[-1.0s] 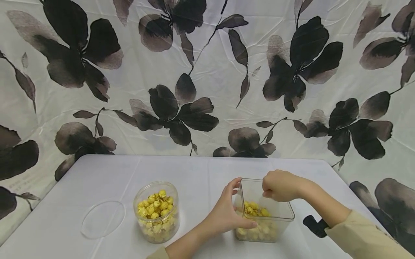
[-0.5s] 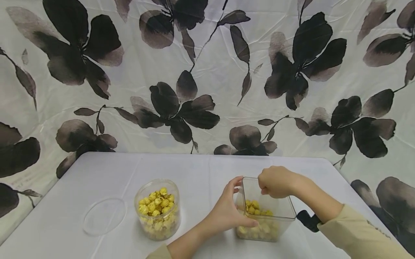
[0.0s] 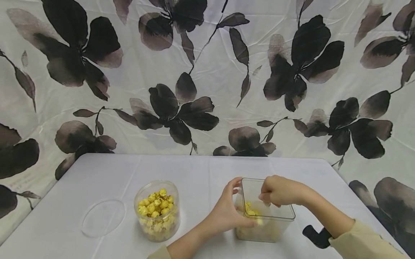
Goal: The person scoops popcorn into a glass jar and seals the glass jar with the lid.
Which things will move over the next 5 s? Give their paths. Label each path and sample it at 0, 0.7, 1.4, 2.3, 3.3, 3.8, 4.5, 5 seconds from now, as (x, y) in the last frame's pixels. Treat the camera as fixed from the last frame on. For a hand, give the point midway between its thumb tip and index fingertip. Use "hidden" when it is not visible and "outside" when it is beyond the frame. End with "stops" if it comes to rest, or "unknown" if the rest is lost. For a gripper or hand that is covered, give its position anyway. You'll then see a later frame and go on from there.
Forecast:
translucent plastic scoop: (261, 212) (259, 215) (261, 211) (263, 203) (265, 202) (267, 206) stops
scoopful of yellow popcorn: hidden (256, 211) (259, 209) (260, 202) (262, 200) (263, 206) stops
right hand: (256, 200) (257, 201) (268, 202) (274, 197) (279, 196) (281, 200) stops

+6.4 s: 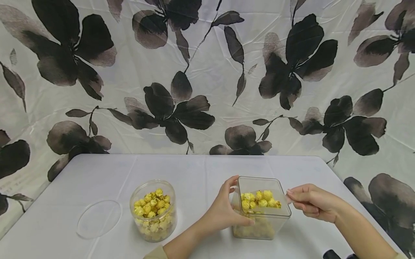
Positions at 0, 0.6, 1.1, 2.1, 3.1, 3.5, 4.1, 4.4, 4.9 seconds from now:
translucent plastic scoop: (265, 201) (265, 198) (265, 196) (265, 188) (261, 182) (255, 177) (241, 172) (227, 172) (202, 174)
scoopful of yellow popcorn: (261, 200) (261, 197) (261, 195) (261, 186) (257, 179) (250, 174) (235, 171) (223, 171) (197, 174)
right hand: (280, 198) (280, 196) (283, 195) (283, 186) (280, 180) (274, 175) (260, 171) (247, 169) (222, 168)

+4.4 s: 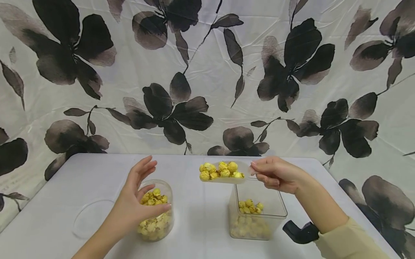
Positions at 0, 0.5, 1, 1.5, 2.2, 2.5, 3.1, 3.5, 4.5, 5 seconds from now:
translucent plastic scoop: (225, 173) (200, 174) (179, 181) (164, 191) (160, 191) (158, 184) (163, 184) (185, 176) (259, 179) (265, 191)
scoopful of yellow popcorn: (220, 171) (194, 174) (174, 182) (161, 191) (154, 194) (152, 190) (148, 198) hidden hidden hidden
left hand: (157, 179) (136, 186) (139, 195) stops
right hand: (244, 170) (220, 169) (197, 173) (179, 180) (172, 177) (171, 175) (178, 176) (203, 167) (274, 172) (278, 182)

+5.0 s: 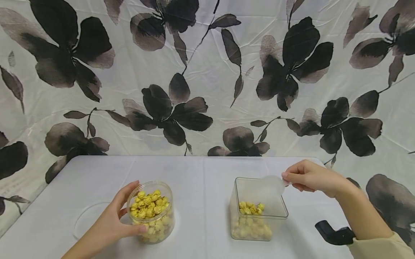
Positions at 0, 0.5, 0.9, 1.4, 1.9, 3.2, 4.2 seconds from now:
translucent plastic scoop: (264, 191) (258, 201) (256, 200) (254, 199) (252, 204) stops
left hand: (139, 199) (137, 197) (137, 198) (137, 199) (137, 199) (124, 198) (74, 207)
right hand: (277, 181) (269, 190) (265, 192) (264, 185) (263, 175) (203, 167) (169, 195)

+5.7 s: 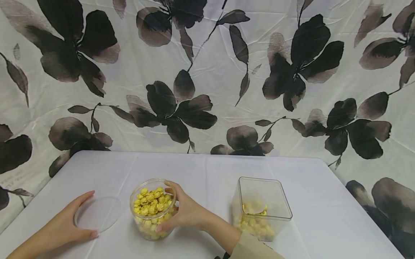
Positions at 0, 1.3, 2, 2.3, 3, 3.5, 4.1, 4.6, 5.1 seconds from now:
clear round jar lid: (98, 215) (109, 197) (148, 193) (154, 198) stops
left hand: (93, 207) (107, 191) (153, 188) (162, 193) (167, 194) (166, 196) (165, 199) (159, 195) (157, 199)

